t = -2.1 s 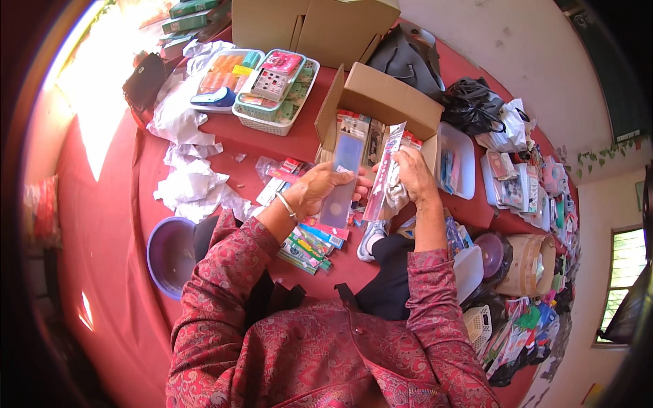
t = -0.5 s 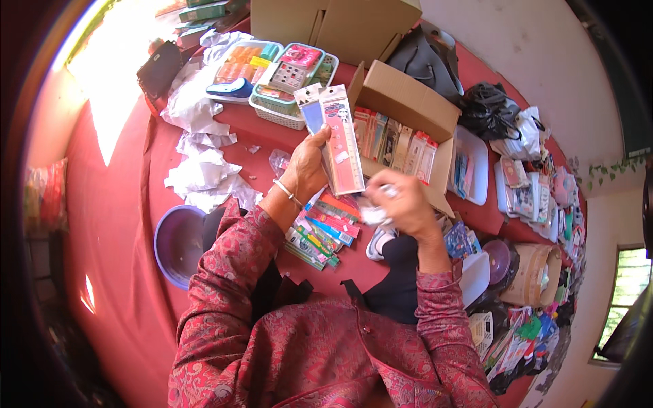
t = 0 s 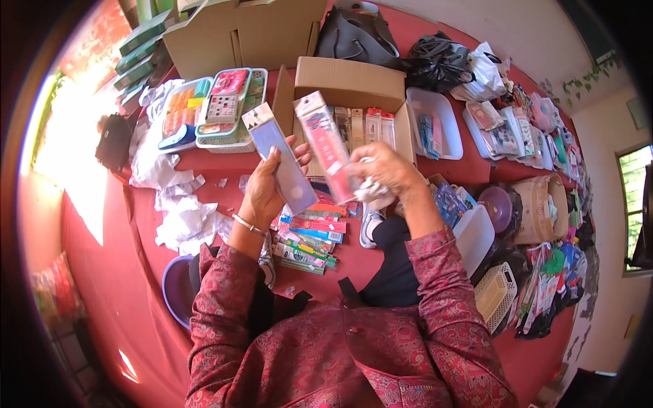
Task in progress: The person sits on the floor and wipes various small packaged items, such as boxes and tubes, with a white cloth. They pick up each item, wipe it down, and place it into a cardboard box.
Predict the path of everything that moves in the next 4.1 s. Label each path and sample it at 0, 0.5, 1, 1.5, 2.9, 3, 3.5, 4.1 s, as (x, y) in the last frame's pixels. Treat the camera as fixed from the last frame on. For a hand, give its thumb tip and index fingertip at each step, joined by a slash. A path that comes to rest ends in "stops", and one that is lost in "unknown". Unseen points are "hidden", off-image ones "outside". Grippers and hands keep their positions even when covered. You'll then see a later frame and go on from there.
lavender-blue ruler packet: (280, 159) (284, 163) (288, 162) (306, 166) (316, 149) (325, 143) (316, 171) (279, 148)
pink cartoon ruler packet: (326, 147) (387, 138) (388, 133) (384, 137) stops
white cloth: (372, 189) (408, 163) (391, 145) (355, 111) (346, 186) (341, 165) (340, 154) hidden
left hand: (275, 146)/(294, 139) (284, 151)/(300, 149) (289, 150)/(305, 151) (309, 169)/(319, 149) (296, 150)/(313, 138) (301, 150)/(310, 136) (303, 158)/(332, 158) (267, 144)/(294, 137)
right hand: (348, 167)/(351, 171) (393, 143)/(394, 144) (387, 153)/(385, 148) (354, 85)/(352, 91) (325, 167)/(333, 172) (327, 163)/(336, 165) (352, 114)/(347, 123) (288, 190)/(301, 173)

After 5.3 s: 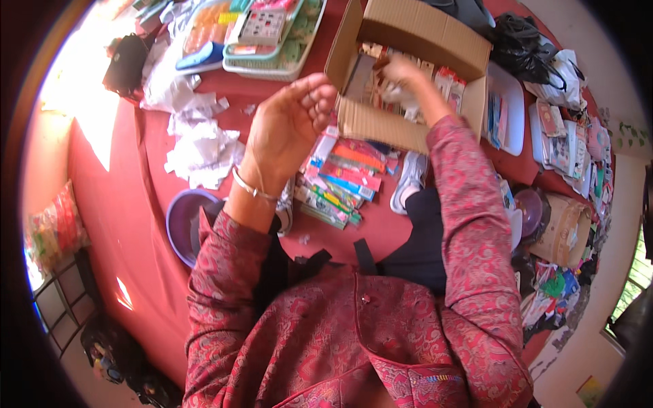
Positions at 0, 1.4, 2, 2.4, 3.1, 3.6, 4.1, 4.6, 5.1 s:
white cloth: (395, 92) (253, 115) (250, 129) (273, 125) (273, 124) (282, 113) (247, 129) (316, 166) (348, 239)
long blue ruler packet: hidden hidden hidden hidden hidden (361, 162) (360, 119) (390, 85) (378, 140)
long pink ruler packet: hidden hidden hidden hidden hidden (366, 180) (358, 152) (363, 130) (374, 246)
green packaged ruler: hidden hidden hidden hidden hidden (378, 174) (382, 159) (386, 131) (397, 184)
left hand: (297, 82)/(322, 77) (231, 88)/(243, 86) (232, 104)/(242, 95) (253, 98)/(261, 94) (249, 92)/(264, 91) (274, 88)/(276, 69) (233, 105)/(241, 96) (330, 148)/(342, 115) (391, 225)/(391, 184)
right hand: (382, 72)/(376, 67) (347, 156)/(353, 156) (329, 207)/(348, 175) (346, 188)/(351, 170) (370, 168)/(370, 164) (379, 186)/(377, 180) (375, 170)/(366, 152) (374, 136)/(366, 122) (391, 196)/(374, 182)

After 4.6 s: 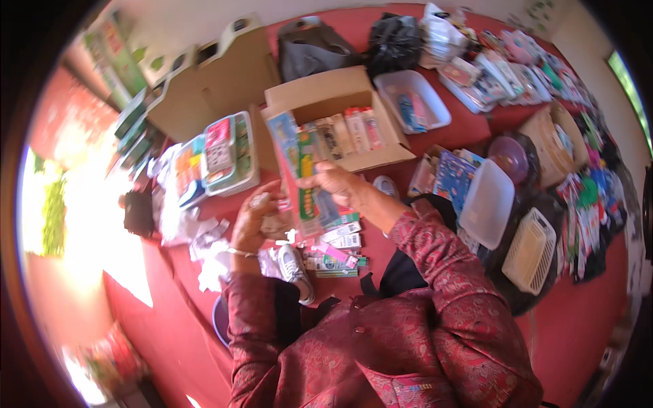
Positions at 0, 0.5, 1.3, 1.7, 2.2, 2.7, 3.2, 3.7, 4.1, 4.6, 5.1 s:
white cloth: (276, 219) (308, 250) (307, 202) (302, 206) (303, 209) (294, 207) (279, 197) (293, 208) (285, 208) (294, 195) (304, 179)
long blue ruler packet: (290, 148) (285, 181) (288, 134) (300, 136) (293, 164) (304, 148) (296, 144) (280, 180) (279, 178) (275, 167) (272, 176)
long pink ruler packet: (292, 184) (335, 251) (288, 160) (280, 167) (279, 170) (278, 174) (255, 182) (246, 153) (233, 161) (238, 173) (296, 197)
green packaged ruler: (306, 175) (318, 200) (279, 163) (274, 170) (265, 164) (270, 176) (241, 188) hidden hidden hidden hidden
left hand: (275, 203)/(277, 182) (324, 225)/(318, 203) (300, 175)/(301, 165) (287, 179)/(289, 167) (293, 182)/(297, 174) (282, 182)/(288, 178) (249, 183)/(263, 178) (280, 182)/(287, 177) (270, 179)/(278, 175) (267, 169)/(284, 163) (267, 176)/(275, 173)
right hand: (298, 182)/(294, 178) (315, 208)/(307, 208) (328, 147)/(330, 148) (321, 148)/(325, 154) (316, 184)/(310, 176) (323, 166)/(319, 161) (314, 165)/(313, 161) (310, 178)/(302, 177) (310, 170)/(307, 168) (291, 209)/(269, 194) (313, 179)/(305, 165)

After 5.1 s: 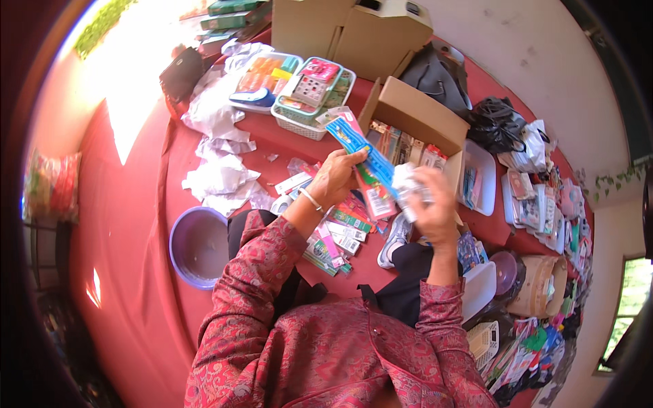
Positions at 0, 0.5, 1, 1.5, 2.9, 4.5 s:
white cloth: (408, 187) (386, 136) (386, 206) (411, 177) hidden (365, 156)
long blue ruler packet: (365, 155) (382, 218) (351, 157) (274, 126) (371, 160) (469, 183)
long pink ruler packet: (371, 189) (355, 233) (355, 197) (286, 155) (354, 191) (383, 161)
green packaged ruler: hidden hidden hidden (266, 141) (359, 163) (371, 149)
left hand: (363, 151)/(370, 155) (390, 202)/(387, 206) (353, 157)/(359, 161) (253, 125)/(258, 121) (372, 143)/(372, 143) (383, 160)/(392, 151)
right hand: (416, 193)/(417, 177) (386, 136)/(387, 128) (393, 222)/(388, 209) (426, 155)/(418, 153) (394, 184)/(387, 186) (400, 178)/(397, 180)

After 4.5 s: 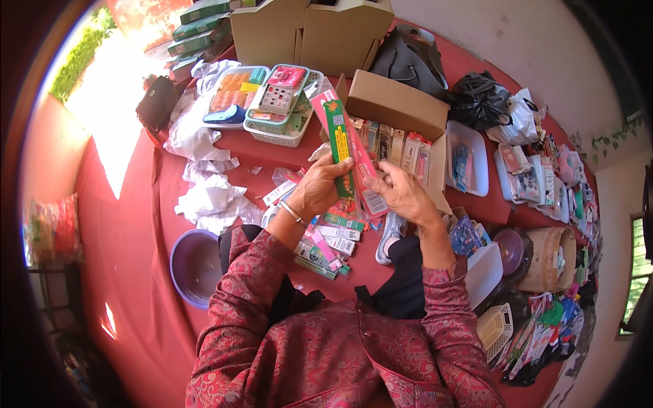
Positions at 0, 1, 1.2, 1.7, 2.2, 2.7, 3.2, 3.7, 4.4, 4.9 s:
long pink ruler packet: (357, 158) (370, 126) (335, 154) (483, 151) (465, 167) stops
green packaged ruler: (340, 148) (329, 157) (329, 141) (305, 157) (319, 165) (339, 153) (341, 144) (348, 148) (350, 148) (352, 153)
left hand: (353, 157)/(363, 146) (339, 144)/(343, 149) (326, 133)/(346, 136) (310, 144)/(320, 143) (321, 152)/(332, 147) (344, 149)/(353, 132) (341, 158)/(352, 141) (348, 160)/(358, 150) (347, 156)/(355, 146) (340, 164)/(348, 150)
right hand: (374, 173)/(374, 175) (407, 170)/(407, 161) (381, 189)/(379, 174) (493, 176)/(493, 174) (479, 188)/(476, 189) (391, 161)/(390, 173) (359, 169)/(358, 182) (371, 172)/(365, 174) (375, 183)/(368, 177) (377, 184)/(366, 184)

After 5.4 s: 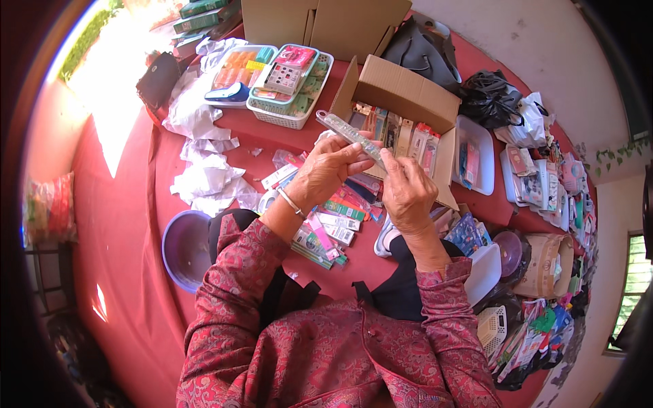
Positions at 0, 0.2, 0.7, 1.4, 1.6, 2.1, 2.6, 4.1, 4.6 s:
white cloth: (325, 137) (325, 137) (325, 137) (353, 131) (346, 110) (333, 157) (317, 162) (370, 228) (406, 197)
green packaged ruler: (352, 138) (348, 138) (339, 170) (304, 134) (330, 155) (311, 134) (309, 113) hidden hidden
left hand: (357, 143)/(368, 134) (355, 142)/(366, 131) (332, 190)/(332, 177) (312, 155)/(323, 118) (335, 171)/(343, 136) (313, 146)/(330, 119) (300, 120)/(320, 119) (274, 225)/(268, 217) (274, 220)/(264, 216)
right hand: (393, 169)/(389, 149) (388, 169)/(384, 152) (355, 164)/(354, 166) (367, 124)/(368, 119) (375, 110)/(376, 98) (350, 172)/(347, 167) (329, 184)/(332, 180) (359, 203)/(358, 199) (408, 167)/(407, 168)

